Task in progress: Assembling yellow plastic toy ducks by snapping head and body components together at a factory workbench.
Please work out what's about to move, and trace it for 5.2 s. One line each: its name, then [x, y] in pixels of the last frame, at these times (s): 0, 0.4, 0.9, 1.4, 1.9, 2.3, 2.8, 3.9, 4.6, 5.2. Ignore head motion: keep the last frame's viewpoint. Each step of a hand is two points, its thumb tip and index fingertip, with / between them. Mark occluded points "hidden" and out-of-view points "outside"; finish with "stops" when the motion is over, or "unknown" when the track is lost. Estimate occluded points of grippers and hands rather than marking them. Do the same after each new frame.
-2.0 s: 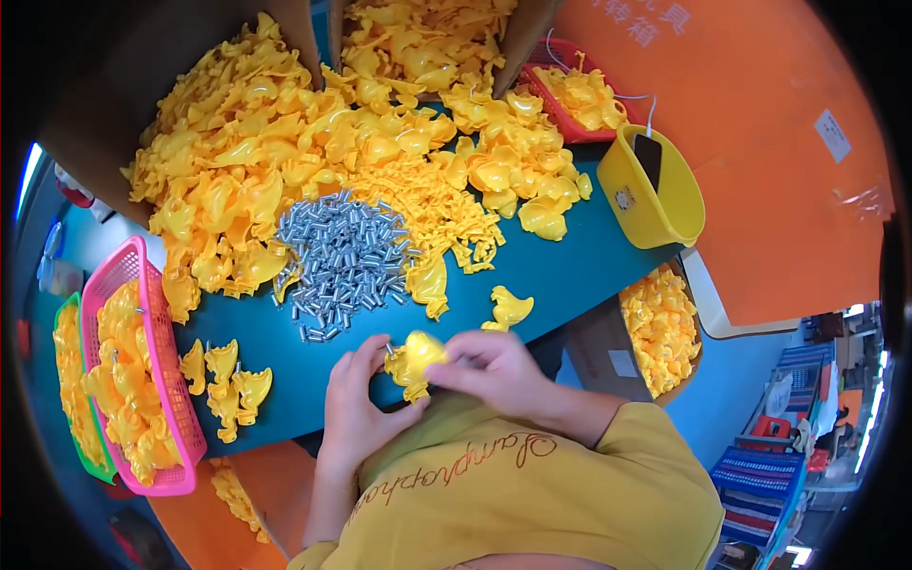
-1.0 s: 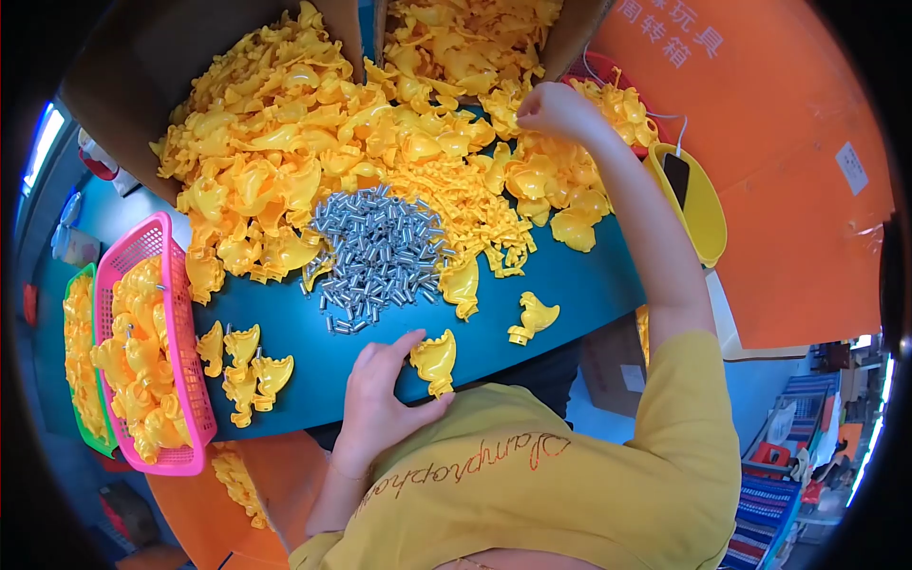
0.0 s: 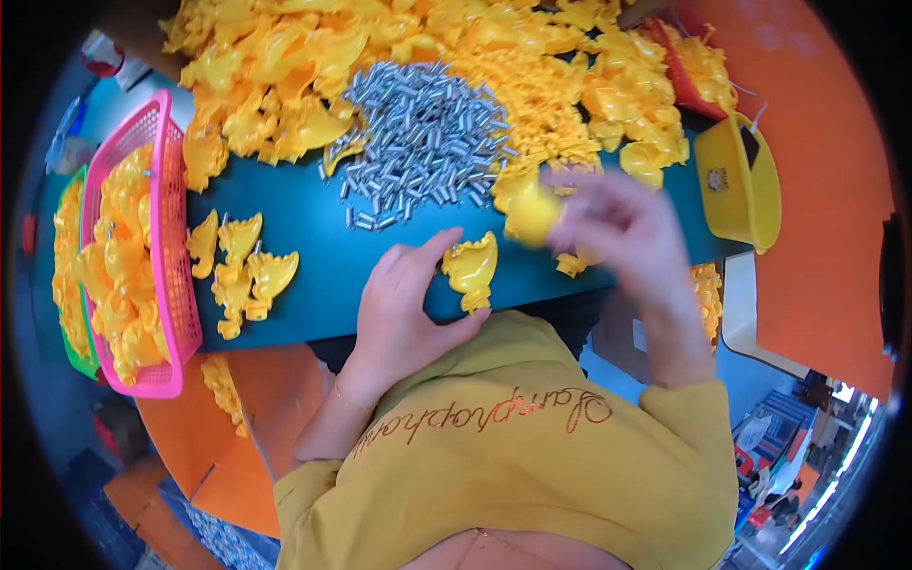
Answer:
yellow duck shell half with metal spring: [472, 268] [473, 274] [479, 270] [478, 277] [482, 282] [470, 287] [472, 287] [485, 308] [489, 304] hidden
small yellow duck wing piece: [532, 212] [483, 276] [471, 273] [461, 278] [463, 283] [463, 281] [466, 280] [472, 303] [472, 306] hidden
yellow duck shell half: [574, 262] [574, 262] [574, 262] [574, 262] [547, 277] [486, 288] [488, 286] [499, 304] [508, 301] hidden
left hand: [477, 311]/[462, 234] [478, 312]/[464, 237] [480, 310]/[466, 232] [472, 317]/[467, 239] [471, 321]/[471, 242] [470, 326]/[475, 238] [474, 326]/[476, 238] [490, 338]/[478, 265] [487, 335]/[464, 266] [109, 315]/[75, 319]
right hand: [563, 213]/[551, 166] [496, 298]/[488, 260] [482, 296]/[476, 259] [506, 308]/[519, 263] [538, 325]/[555, 250] [495, 337]/[489, 269] [498, 334]/[490, 265] [486, 328]/[485, 278] [514, 313]/[500, 257] [515, 259]/[512, 245]

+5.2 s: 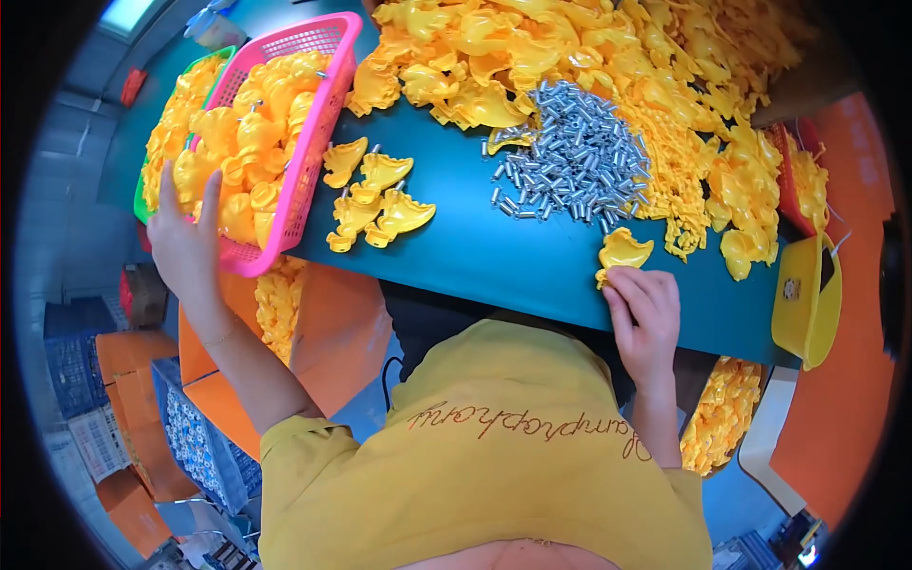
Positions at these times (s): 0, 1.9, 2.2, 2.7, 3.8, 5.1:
yellow duck shell half with metal spring: [403, 215] [571, 288] [572, 288] [576, 292] stops
small yellow duck wing piece: hidden [737, 256] [676, 294] [586, 297] [567, 288] [562, 287]
left hand: [213, 177]/[173, 164] [549, 330]/[571, 262] [552, 329]/[573, 261] [561, 328]/[579, 261] [563, 322]/[578, 257] [561, 333]/[574, 258]
right hand: [612, 288]/[615, 274] [720, 240]/[735, 248] [685, 300]/[696, 290] [592, 317]/[593, 304] [566, 308]/[572, 302] [739, 123]/[740, 108]

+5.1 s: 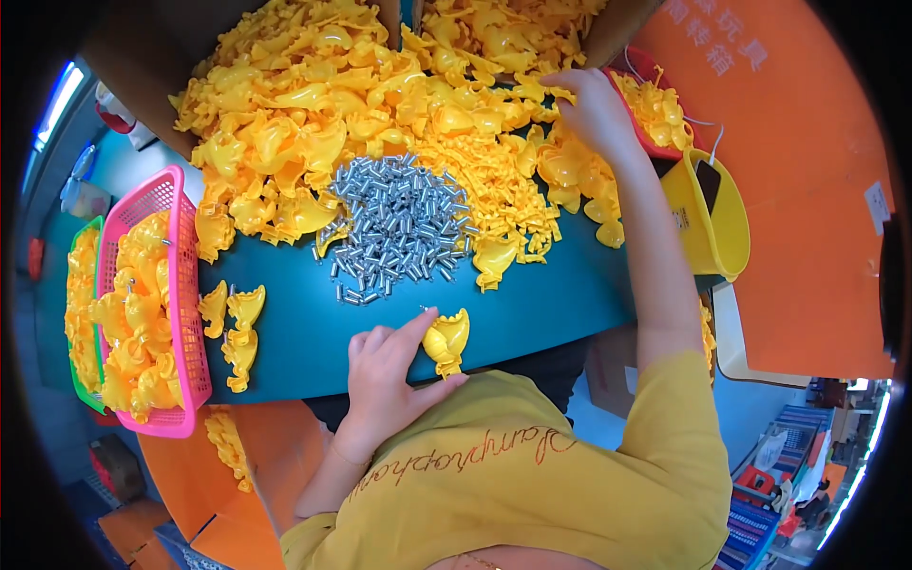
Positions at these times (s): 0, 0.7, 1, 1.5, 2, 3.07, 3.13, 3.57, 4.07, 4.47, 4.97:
yellow duck shell half with metal spring: [450, 339] [448, 336] [446, 339] [450, 342] [446, 346] [457, 357] [459, 355] [466, 358] [207, 359] hidden hidden
small yellow duck wing piece: [435, 342] [433, 339] [431, 341] [441, 343] [439, 342] [442, 355] [444, 353] [452, 361] [198, 360] hidden hidden
yellow duck shell half: hidden [534, 291] [528, 311] [472, 343] [460, 345] [468, 347] [471, 346] [476, 354] [220, 361] hidden hidden
left hand: [457, 380]/[431, 314] [453, 377]/[430, 308] [450, 377]/[431, 309] [449, 378]/[435, 306] [446, 379]/[437, 302] [461, 381]/[450, 324] [464, 383]/[453, 328] [476, 384]/[448, 345] [180, 400]/[237, 347] [92, 375]/[117, 317] [260, 333]/[248, 322]
right hand: [555, 95]/[551, 80] [562, 282]/[553, 285] [552, 340]/[559, 289] [475, 385]/[468, 322] [470, 387]/[452, 325] [473, 374]/[465, 339] [467, 376]/[460, 335] [484, 370]/[471, 340] [472, 342]/[463, 297] [482, 328]/[475, 316] [499, 330]/[493, 321]

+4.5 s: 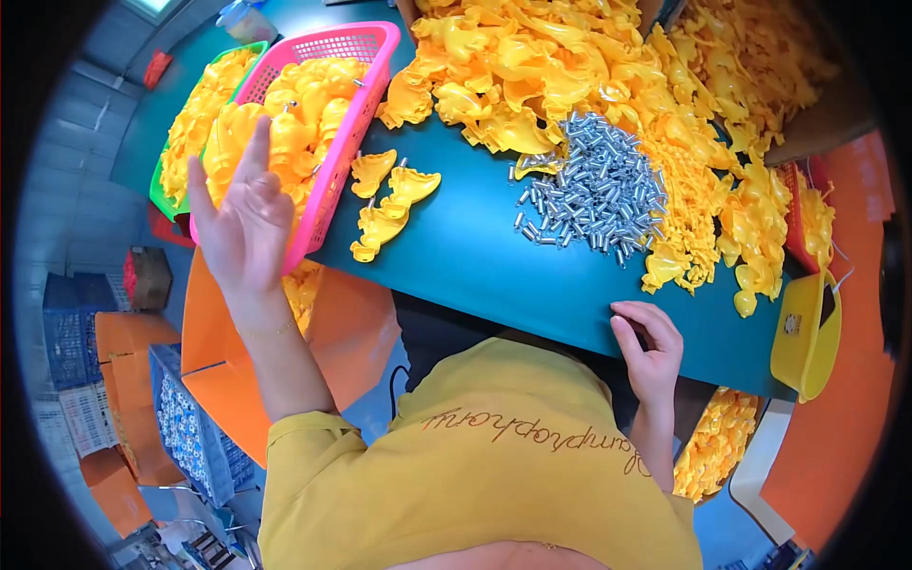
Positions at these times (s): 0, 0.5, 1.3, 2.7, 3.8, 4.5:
yellow duck shell half with metal spring: [412, 187] [412, 187] [609, 310] stops
left hand: [197, 163]/[264, 122] [416, 214]/[411, 197] [593, 356]/[603, 303] [588, 348]/[604, 287] [580, 346]/[602, 283] [589, 357]/[607, 287]
right hand: [615, 321]/[616, 308] [632, 331]/[632, 320] [701, 159]/[702, 151] [601, 338]/[600, 329] [582, 338]/[590, 332] [740, 157]/[742, 146]

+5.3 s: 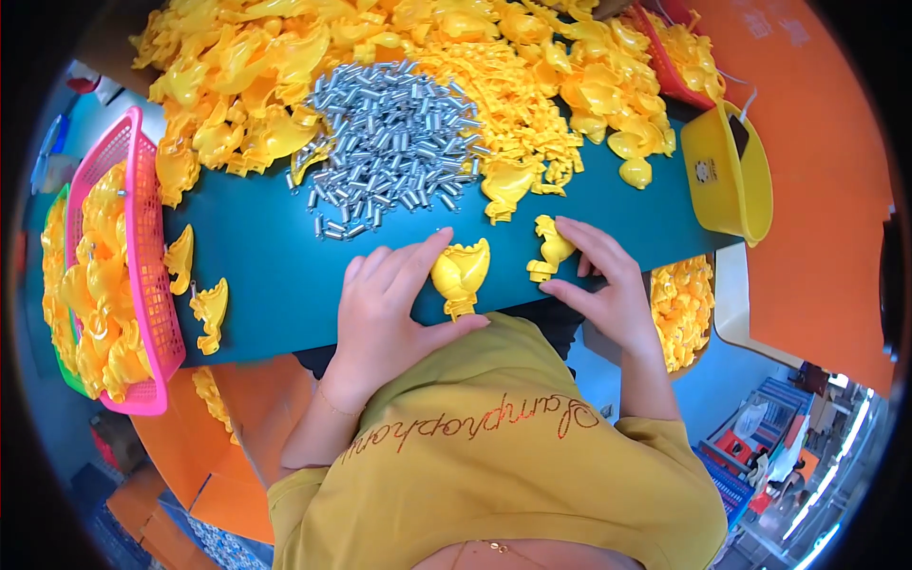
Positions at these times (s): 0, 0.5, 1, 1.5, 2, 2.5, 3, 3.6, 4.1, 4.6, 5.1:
yellow duck shell half with metal spring: [463, 274] [458, 280] [462, 281] [463, 280] [460, 280] [449, 278] [460, 277] [465, 315] [464, 320] [476, 264] [461, 290]
small yellow duck wing piece: [446, 275] [449, 275] [452, 275] [453, 277] [450, 278] [441, 275] [449, 280] [456, 327] [456, 333] [465, 272] [453, 289]
yellow duck shell half: [550, 247] [472, 281] [474, 280] [474, 279] [471, 279] [461, 277] [471, 274] [469, 298] [469, 304] [484, 254] [472, 287]
left hand: [471, 319]/[447, 234] [461, 317]/[457, 230] [470, 318]/[457, 231] [475, 318]/[460, 232] [479, 315]/[461, 232] [469, 325]/[449, 236] [461, 314]/[446, 246] [472, 362]/[455, 273] [476, 364]/[449, 280] [456, 307]/[409, 227] [475, 324]/[466, 225]
right hand: [545, 295]/[557, 224] [486, 325]/[472, 256] [499, 321]/[478, 251] [502, 318]/[473, 249] [498, 318]/[471, 247] [479, 317]/[464, 253] [498, 314]/[477, 254] [484, 343]/[485, 268] [485, 360]/[486, 273] [471, 311]/[510, 254] [495, 320]/[464, 255]

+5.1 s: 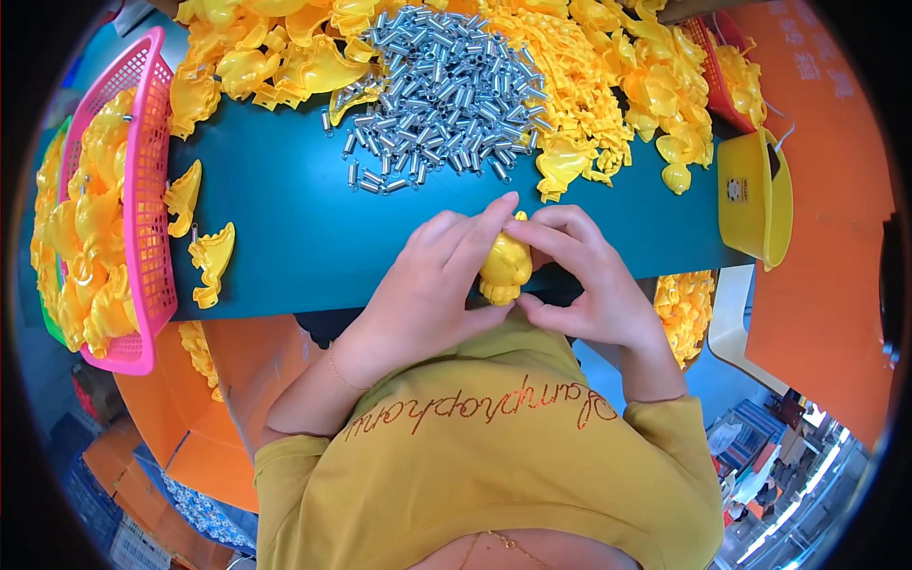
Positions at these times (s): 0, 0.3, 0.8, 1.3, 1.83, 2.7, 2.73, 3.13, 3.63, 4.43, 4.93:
yellow duck shell half with metal spring: [499, 266] [501, 273] [502, 261] [497, 255] [498, 258] [496, 260] [498, 259] [498, 261] [498, 259] [502, 253] [511, 296]
small yellow duck wing piece: [490, 264] [494, 267] [494, 264] [488, 259] [487, 263] [487, 258] [488, 257] [488, 255] [487, 255] [492, 252] [500, 305]
yellow duck shell half: [514, 265] [518, 271] [551, 264] [576, 225] [576, 225] [528, 260] [525, 259] [510, 259] [509, 258] [514, 252] [518, 278]
left hand: [504, 304]/[520, 199] [497, 303]/[529, 200] [498, 299]/[512, 212] [492, 291]/[502, 213] [492, 296]/[502, 215] [492, 300]/[501, 197] [492, 300]/[502, 197] [496, 298]/[504, 197] [499, 296]/[503, 195] [523, 304]/[504, 207] [500, 342]/[505, 243]
right hand: [527, 302]/[509, 230] [520, 314]/[505, 243] [543, 306]/[538, 228] [532, 292]/[532, 265] [508, 299]/[511, 289] [519, 318]/[531, 237] [518, 317]/[528, 237] [514, 317]/[515, 242] [519, 307]/[518, 233] [505, 301]/[521, 234] [514, 338]/[535, 245]

